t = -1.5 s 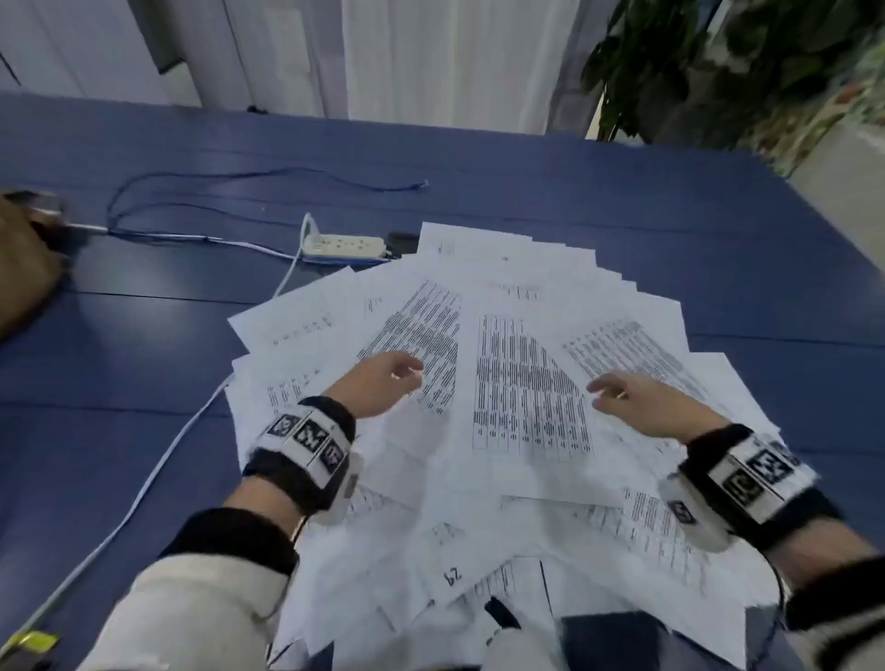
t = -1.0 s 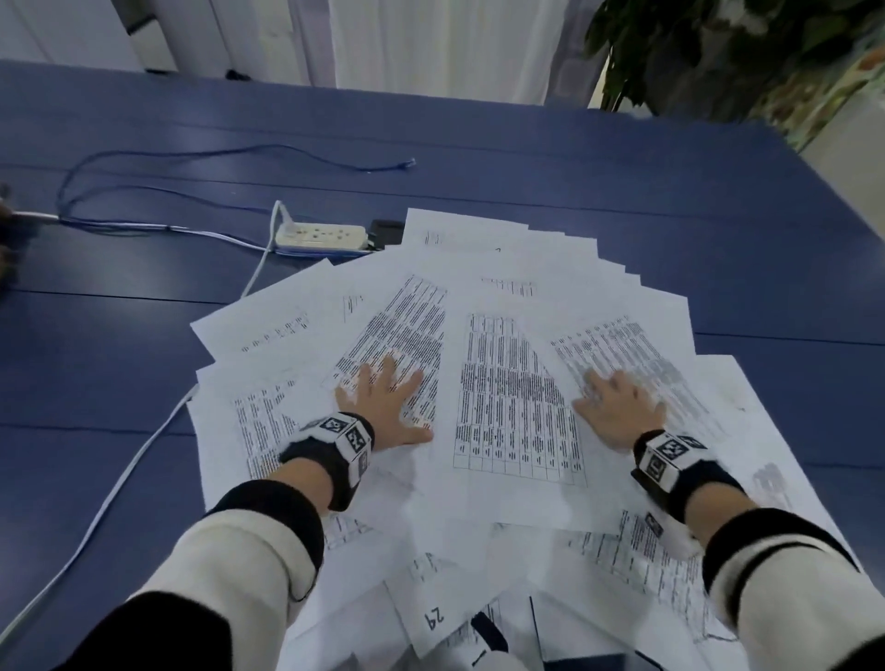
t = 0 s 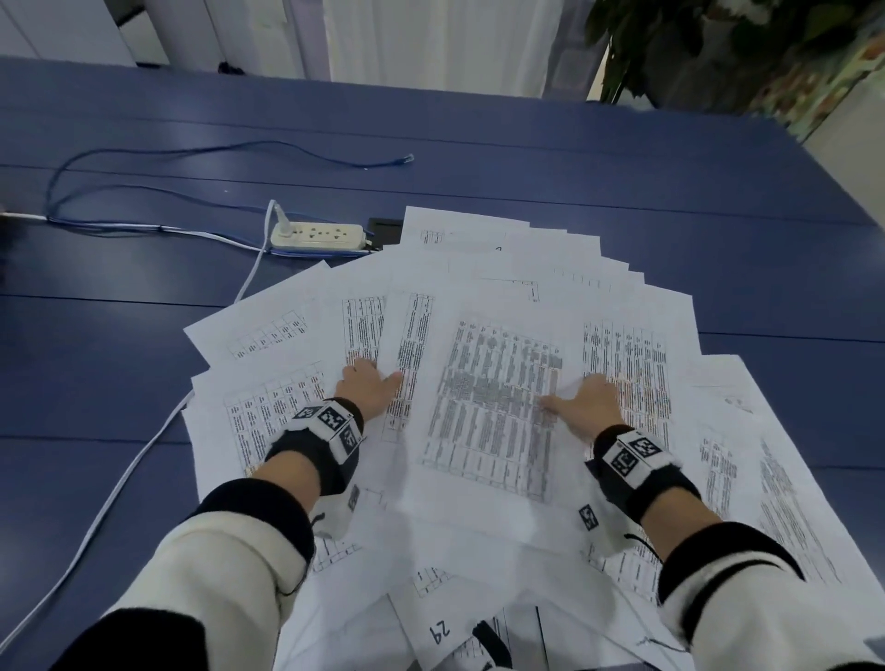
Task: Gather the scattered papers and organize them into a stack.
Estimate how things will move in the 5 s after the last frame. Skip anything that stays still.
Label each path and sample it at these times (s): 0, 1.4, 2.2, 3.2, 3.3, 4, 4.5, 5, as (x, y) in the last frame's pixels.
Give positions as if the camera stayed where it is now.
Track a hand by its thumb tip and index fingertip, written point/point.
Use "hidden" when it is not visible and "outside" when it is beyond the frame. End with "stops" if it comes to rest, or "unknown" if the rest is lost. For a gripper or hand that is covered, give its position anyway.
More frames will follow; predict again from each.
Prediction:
stack of printed papers: (491, 408) (453, 408) (460, 404) (457, 398) (461, 399) (464, 403) (469, 434) (474, 446)
left hand: (402, 374)/(371, 372) (392, 391)/(369, 381) (416, 392)/(397, 367) (404, 377)/(387, 374) (411, 378)/(395, 374) (421, 381)/(411, 355) (421, 405)/(408, 372) (424, 410)/(413, 374)
right hand: (539, 399)/(581, 387) (593, 394)/(635, 387) (548, 390)/(546, 393) (553, 383)/(595, 375) (544, 383)/(565, 379) (548, 369)/(541, 360) (523, 386)/(531, 377) (516, 396)/(545, 382)

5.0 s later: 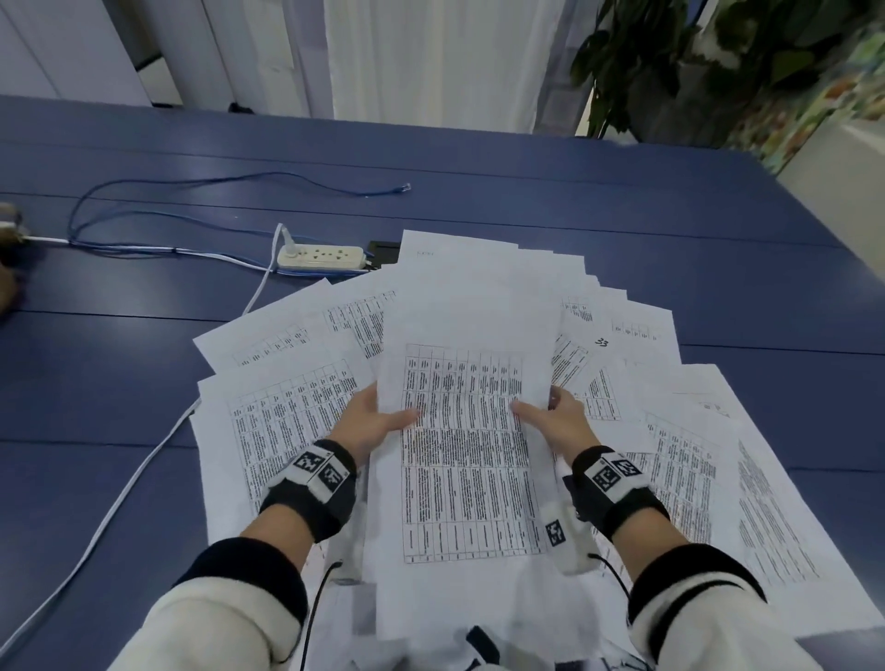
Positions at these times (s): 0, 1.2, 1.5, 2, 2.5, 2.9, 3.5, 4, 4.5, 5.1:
stack of printed papers: (467, 450) (482, 290) (485, 295) (478, 293) (446, 420) (430, 431) (447, 461) (433, 415) (446, 456) (425, 447)
left hand: (419, 413)/(409, 381) (435, 288)/(396, 241) (420, 160)/(391, 118) (416, 311)/(384, 276) (263, 455)/(190, 457) (292, 436)/(260, 444) (319, 424)/(281, 390) (333, 423)/(330, 415) (329, 412)/(340, 425) (357, 460)/(360, 433)
right hand: (506, 402)/(535, 390) (523, 306)/(545, 277) (520, 300)/(540, 274) (521, 291)/(535, 290) (482, 404)/(500, 394) (467, 405)/(473, 394) (485, 425)/(492, 416) (464, 377)/(501, 361) (484, 413)/(497, 404) (475, 413)/(489, 388)

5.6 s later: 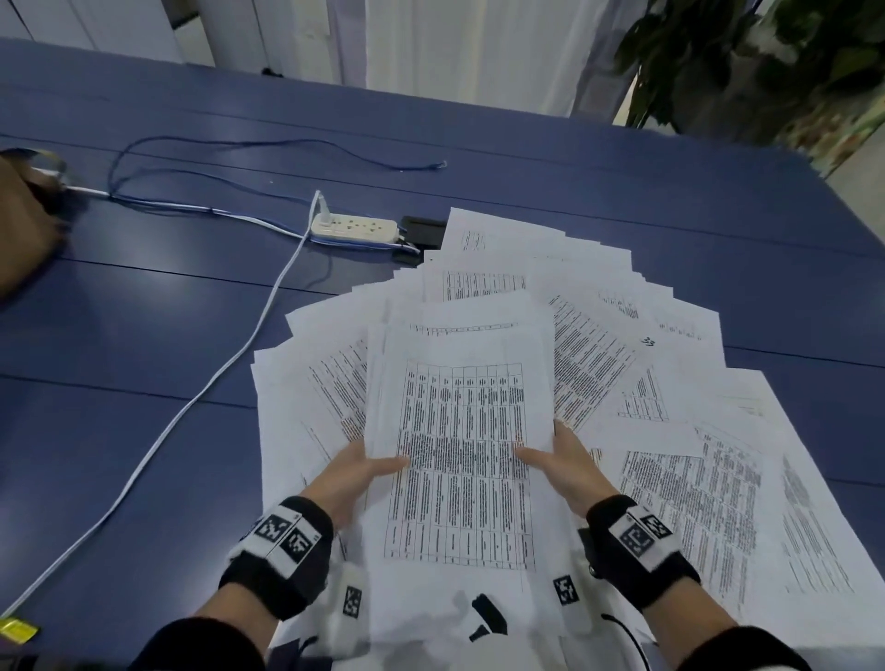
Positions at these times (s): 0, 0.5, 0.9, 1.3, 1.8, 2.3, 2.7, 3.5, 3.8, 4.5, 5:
stack of printed papers: (462, 463) (421, 368) (433, 371) (424, 359) (435, 369) (455, 396) (504, 445) (474, 420) (477, 424) (451, 401) (430, 380)
left hand: (413, 459)/(405, 438) (366, 378)/(355, 362) (380, 372)/(369, 360) (377, 364)/(366, 355) (391, 369)/(365, 365) (399, 396)/(389, 389) (451, 423)/(434, 405) (417, 423)/(402, 402) (423, 422)/(409, 400) (397, 408)/(386, 390) (380, 401)/(373, 388)
right hand: (509, 448)/(525, 415) (616, 400)/(670, 410) (613, 385)/(665, 396) (607, 400)/(597, 399) (514, 370)/(520, 372) (598, 437)/(611, 435) (565, 453)/(583, 450) (651, 473)/(747, 489) (614, 429)/(644, 454) (648, 415)/(642, 407) (569, 347)/(568, 370)

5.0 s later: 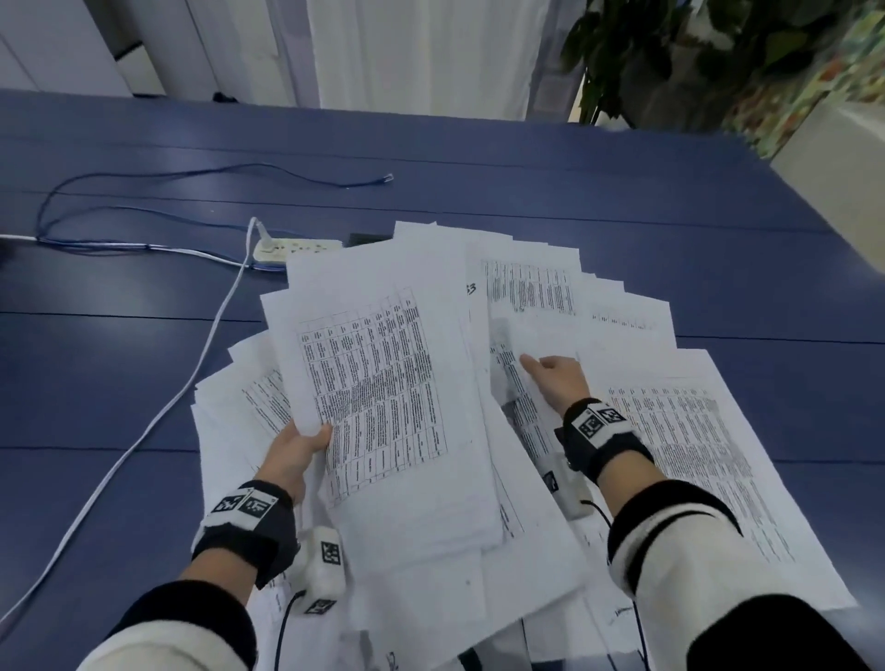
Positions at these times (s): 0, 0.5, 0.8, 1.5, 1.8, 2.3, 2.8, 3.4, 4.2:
stack of printed papers: (384, 401) (396, 403) (434, 425) (480, 425) (474, 425) (458, 440) (468, 260) (499, 231) (472, 288)
left hand: (332, 429)/(327, 415) (334, 414)/(322, 404) (376, 417)/(359, 398) (314, 431)/(273, 421) (346, 411)/(337, 398) (412, 436)/(391, 417) (387, 309)/(383, 290) (403, 261)/(342, 226) (411, 257)/(389, 227)
right hand: (519, 354)/(521, 377) (510, 412)/(511, 401) (529, 409)/(527, 424) (546, 431)/(544, 417) (543, 432)/(536, 418) (508, 420)/(516, 412) (546, 305)/(557, 278) (556, 301)/(562, 265) (550, 282)/(559, 237)

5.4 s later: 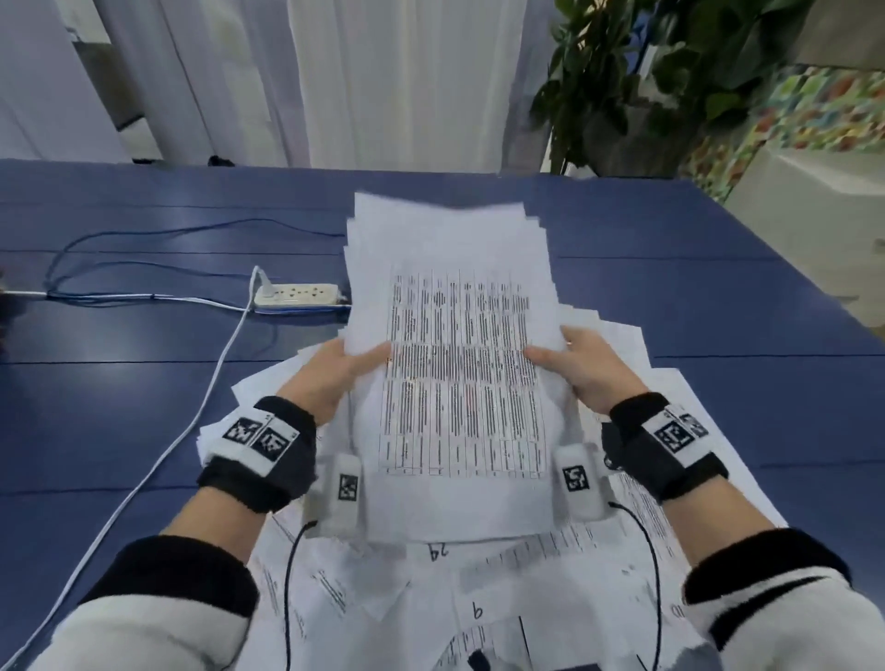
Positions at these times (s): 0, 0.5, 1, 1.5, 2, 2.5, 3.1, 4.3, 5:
stack of printed papers: (459, 374) (484, 498) (446, 462) (438, 470) (414, 466) (439, 464) (387, 449) (413, 455) (456, 471)
small bunch of printed sheets: hidden (677, 476) (673, 467) (607, 461) (620, 449) (602, 461) (514, 451) (515, 444) (524, 449)
left hand: (393, 346)/(396, 346) (422, 488)/(414, 464) (375, 484)/(367, 468) (372, 477)/(372, 462) (346, 474)/(351, 465) (375, 470)/(377, 458) (310, 462)/(298, 461) (342, 437)/(318, 428) (391, 461)/(394, 463)
right hand: (525, 350)/(525, 339) (531, 465)/(549, 444) (626, 460)/(630, 442) (617, 455)/(676, 436) (688, 430)/(681, 430) (635, 428)/(634, 434) (542, 433)/(552, 425) (522, 434)/(518, 435) (528, 416)/(519, 440)

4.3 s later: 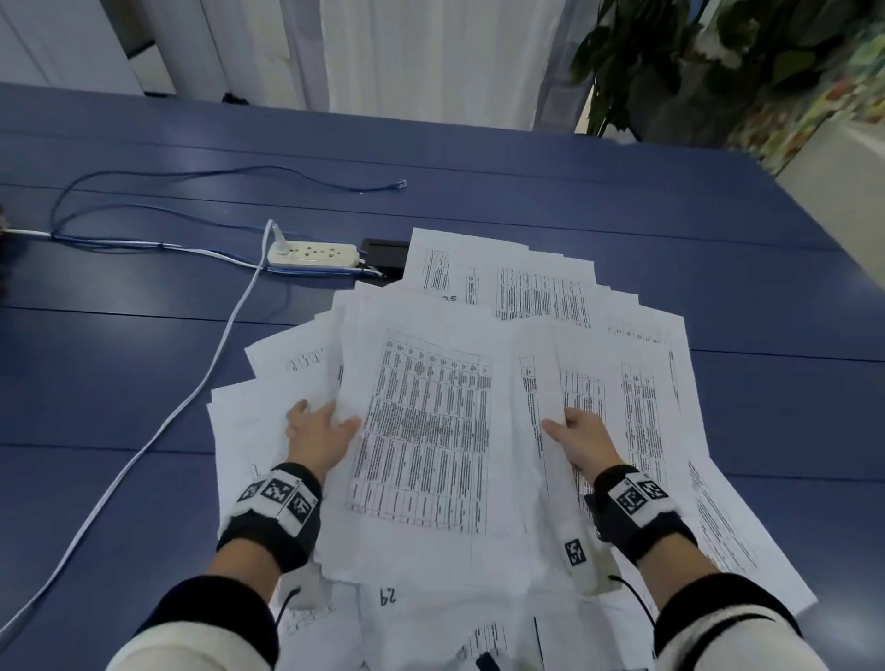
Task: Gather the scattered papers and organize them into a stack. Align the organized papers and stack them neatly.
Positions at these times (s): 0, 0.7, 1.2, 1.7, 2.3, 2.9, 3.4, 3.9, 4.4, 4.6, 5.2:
stack of printed papers: (429, 436) (473, 459) (419, 436) (429, 444) (379, 390) (481, 422) (483, 326) (496, 292) (488, 290) (492, 298) (489, 308)
small bunch of printed sheets: (539, 436) (549, 443) (556, 448) (554, 455) (606, 351) (495, 430) hidden hidden hidden hidden hidden
left hand: (355, 413)/(331, 400) (407, 445)/(409, 444) (346, 428)/(354, 422) (366, 408)/(359, 395) (305, 385)/(292, 371) (382, 400)/(387, 390) (390, 343)/(385, 314) (418, 269)/(356, 224) (372, 197)/(349, 179) (379, 147)/(375, 157) (427, 286)/(372, 248)
right hand: (545, 424)/(540, 423) (553, 406)/(543, 431) (548, 438)/(564, 434) (536, 430)/(579, 415) (652, 358)/(656, 358) (532, 387)/(568, 380) (537, 338)/(547, 324) (552, 293)/(576, 267) (536, 299)/(557, 266) (541, 293)/(561, 265) (549, 293)/(570, 271)

